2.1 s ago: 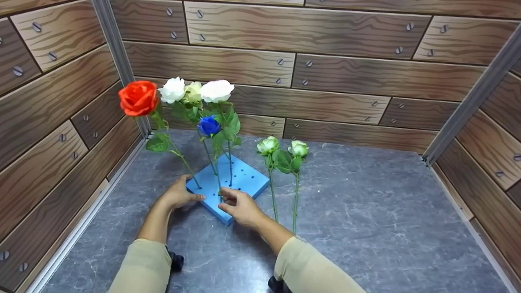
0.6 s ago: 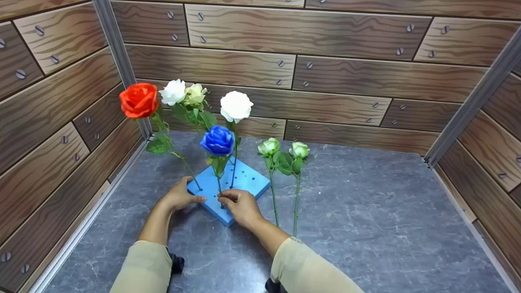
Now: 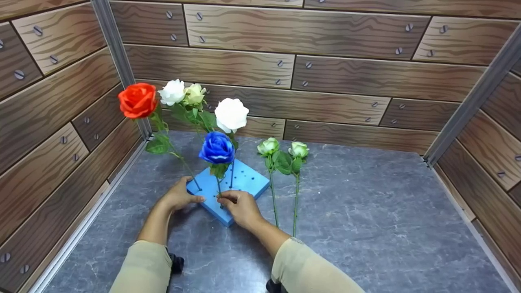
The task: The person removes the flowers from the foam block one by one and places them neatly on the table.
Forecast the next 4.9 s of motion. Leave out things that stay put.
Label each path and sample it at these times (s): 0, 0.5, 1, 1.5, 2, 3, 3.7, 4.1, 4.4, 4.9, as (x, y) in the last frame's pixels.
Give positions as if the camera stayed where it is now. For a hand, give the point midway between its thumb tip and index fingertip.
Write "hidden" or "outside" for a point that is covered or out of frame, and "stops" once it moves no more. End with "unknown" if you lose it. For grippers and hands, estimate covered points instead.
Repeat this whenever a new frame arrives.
blue rose: (217, 149) (216, 149) (217, 148) (211, 149) (210, 148) (194, 143) (209, 139) (222, 138) (230, 139) (237, 143)
right hand: (226, 200) (226, 200) (226, 200) (225, 199) (225, 198) (224, 196) (229, 197) (235, 197) (241, 198) (246, 200)

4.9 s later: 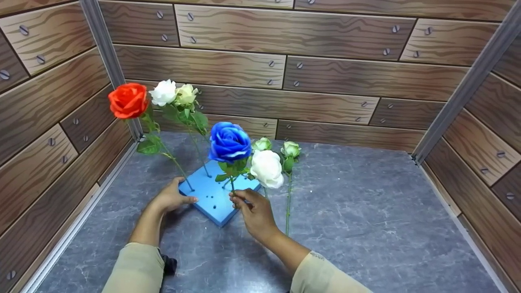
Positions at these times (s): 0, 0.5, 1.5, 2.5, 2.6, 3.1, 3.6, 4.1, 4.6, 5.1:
blue rose: (230, 143) (243, 146) (283, 143) (311, 139) (313, 138) (322, 130) (332, 123) (335, 120) (343, 120) (340, 122)
right hand: (239, 200) (246, 201) (262, 201) (278, 199) (279, 198) (288, 194) (298, 190) (308, 189) (318, 189) (323, 192)

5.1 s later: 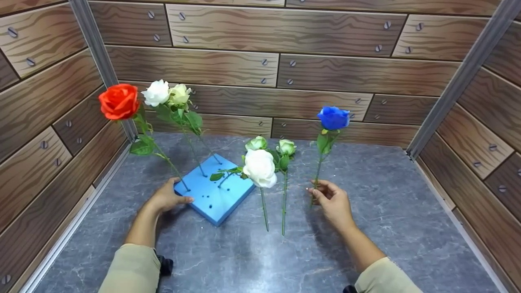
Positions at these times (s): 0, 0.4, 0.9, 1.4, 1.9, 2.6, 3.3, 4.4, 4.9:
blue rose: (334, 119) (333, 121) (329, 127) (318, 133) (319, 136) (317, 144) (309, 152) (302, 155) (300, 156)
right hand: (318, 189) (319, 192) (320, 197) (319, 202) (320, 202) (323, 205) stops

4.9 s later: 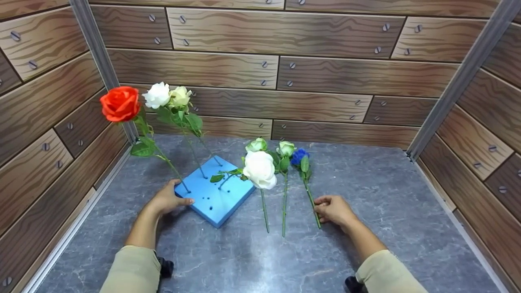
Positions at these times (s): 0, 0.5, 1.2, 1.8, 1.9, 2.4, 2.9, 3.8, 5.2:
large white rose: (260, 169) (260, 169) (260, 169) (260, 169) (260, 169) (260, 169) (262, 172) (278, 158) (285, 138)
right hand: (320, 209) (319, 205) (288, 194) (250, 192) (245, 191) (230, 190) (228, 191) (231, 188) (232, 183)

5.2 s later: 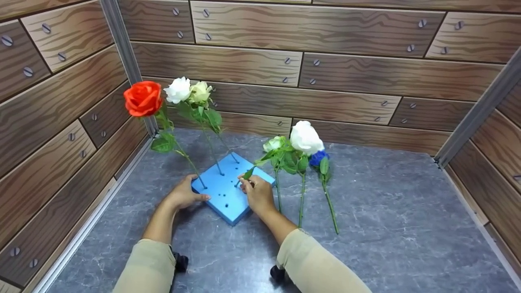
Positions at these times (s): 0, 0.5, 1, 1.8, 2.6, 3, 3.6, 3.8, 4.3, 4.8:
large white rose: (306, 138) (317, 126) (315, 102) (311, 97) (312, 94) (311, 95) (308, 95) (310, 97) (315, 97) (316, 97)
right hand: (248, 181) (252, 178) (259, 178) (267, 182) (277, 183) (282, 184) (286, 187) (288, 188) (295, 189) (302, 191)

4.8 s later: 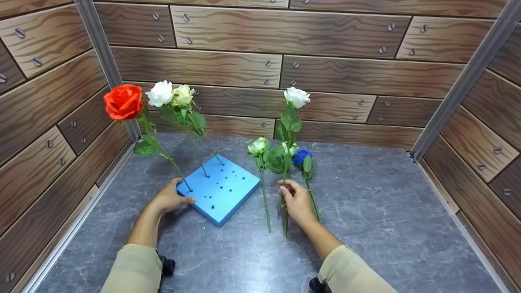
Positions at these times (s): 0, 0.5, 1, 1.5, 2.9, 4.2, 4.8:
large white rose: (296, 98) (309, 101) (312, 103) (317, 106) (321, 129) (323, 152) (323, 154)
right hand: (287, 189) (299, 191) (306, 193) (314, 194) (339, 209) (349, 216) (349, 217)

